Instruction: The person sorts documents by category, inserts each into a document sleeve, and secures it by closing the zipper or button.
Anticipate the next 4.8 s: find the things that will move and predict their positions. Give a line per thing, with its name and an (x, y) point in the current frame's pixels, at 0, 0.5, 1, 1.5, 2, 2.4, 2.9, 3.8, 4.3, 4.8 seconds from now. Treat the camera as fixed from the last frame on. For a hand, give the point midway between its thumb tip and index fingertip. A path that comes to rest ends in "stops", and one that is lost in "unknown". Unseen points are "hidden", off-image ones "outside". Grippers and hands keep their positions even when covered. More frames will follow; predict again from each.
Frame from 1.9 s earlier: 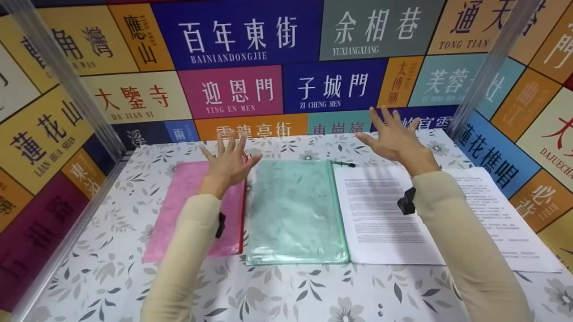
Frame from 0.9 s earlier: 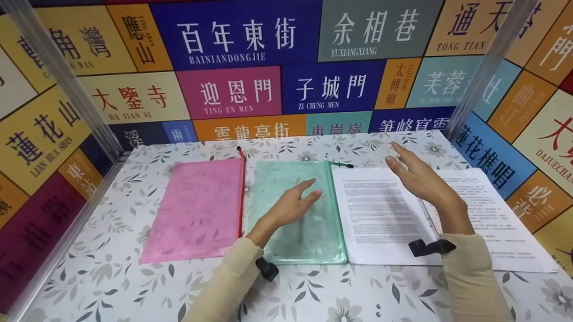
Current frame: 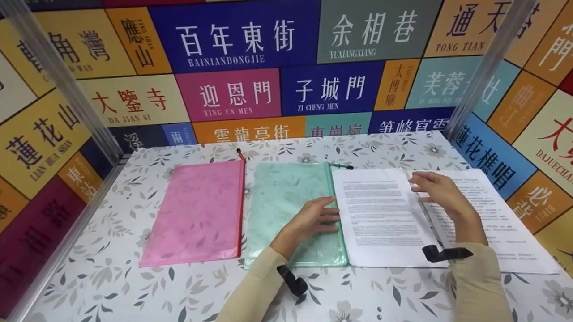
white printed document with fine-print paragraphs: (382, 216) (382, 216) (384, 213) (387, 198) (388, 187) (389, 181) (380, 181) (393, 171) (397, 172) (406, 172)
left hand: (340, 193) (340, 193) (341, 197) (335, 197) (343, 197) (346, 200) (341, 198) (334, 197) (341, 202) (341, 205)
right hand: (418, 170) (423, 184) (418, 193) (425, 178) (428, 166) (430, 160) (417, 165) (430, 159) (434, 161) (441, 162)

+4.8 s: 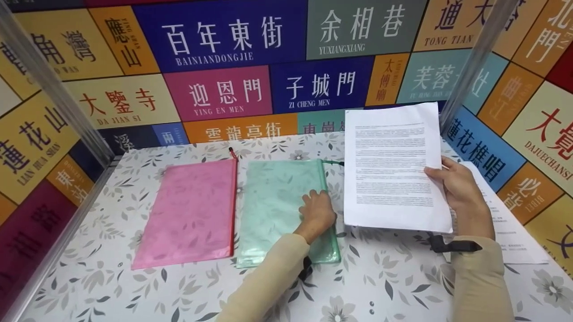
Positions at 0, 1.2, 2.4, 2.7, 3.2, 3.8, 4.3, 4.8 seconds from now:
white printed document with fine-print paragraphs: (395, 167) (387, 169) (372, 183) (372, 186) (368, 189) (367, 186) (366, 184) (362, 183)
left hand: (334, 201) (321, 197) (319, 191) stops
right hand: (431, 156) (423, 156) (404, 165) (402, 167) (397, 169) (396, 165) (397, 157) (392, 156)

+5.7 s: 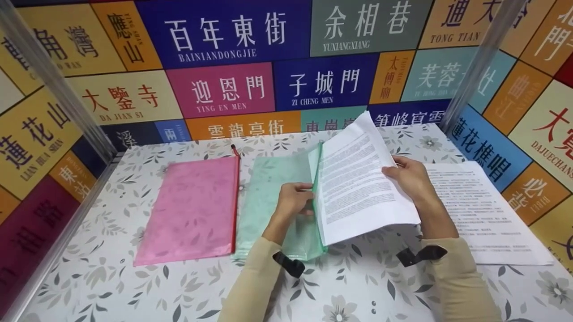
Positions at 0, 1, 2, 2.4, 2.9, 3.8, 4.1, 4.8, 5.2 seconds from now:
white printed document with fine-print paragraphs: (356, 182) (352, 179) (360, 178) (354, 179) (339, 183) (338, 181) (329, 184) (321, 184) (315, 187)
right hand: (390, 157) (384, 156) (393, 150) (384, 156) (372, 160) (363, 171) (356, 174) (358, 170) (350, 173)

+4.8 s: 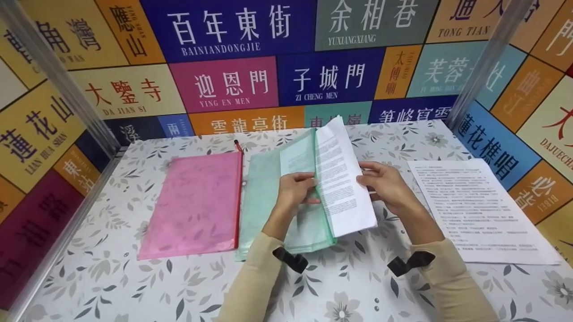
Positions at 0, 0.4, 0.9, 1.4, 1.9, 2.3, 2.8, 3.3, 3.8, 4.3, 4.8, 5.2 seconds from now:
white printed document with fine-print paragraphs: (325, 181) (319, 183) (310, 186) (300, 189) (292, 193) (289, 194) stops
right hand: (362, 166) (355, 169) (348, 171) (337, 172) (332, 175) (330, 175) (327, 172) (330, 163) (335, 131) (333, 122) (322, 126) (324, 130)

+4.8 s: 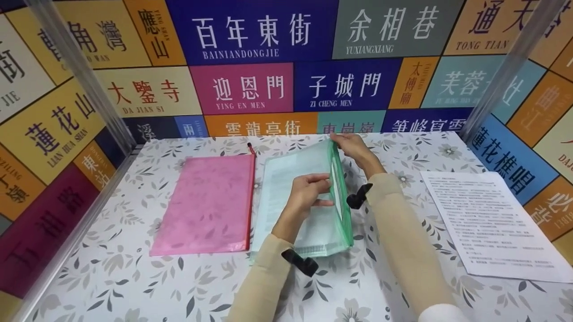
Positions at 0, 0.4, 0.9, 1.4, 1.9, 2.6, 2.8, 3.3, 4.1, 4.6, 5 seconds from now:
left hand: (337, 174) (338, 177) (345, 189) (352, 193) (354, 167) (355, 154) (354, 156) (352, 162) (356, 184) (354, 199) (351, 215)

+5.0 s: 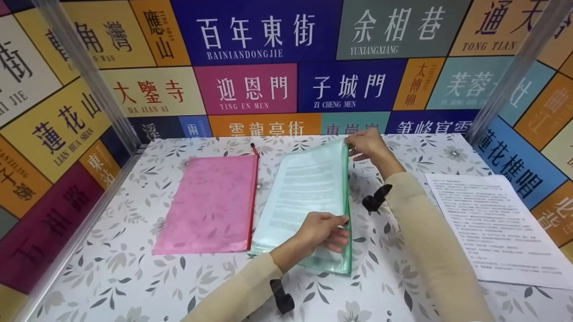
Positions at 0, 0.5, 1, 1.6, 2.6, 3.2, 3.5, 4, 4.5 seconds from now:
left hand: (354, 217) (354, 240) (356, 266) (351, 303) (355, 267) (344, 243) (340, 239) (325, 232) (305, 218)
right hand: (351, 137) (353, 138) (355, 138) (357, 139) (356, 139) (353, 155) (354, 165) (358, 174) (370, 179)

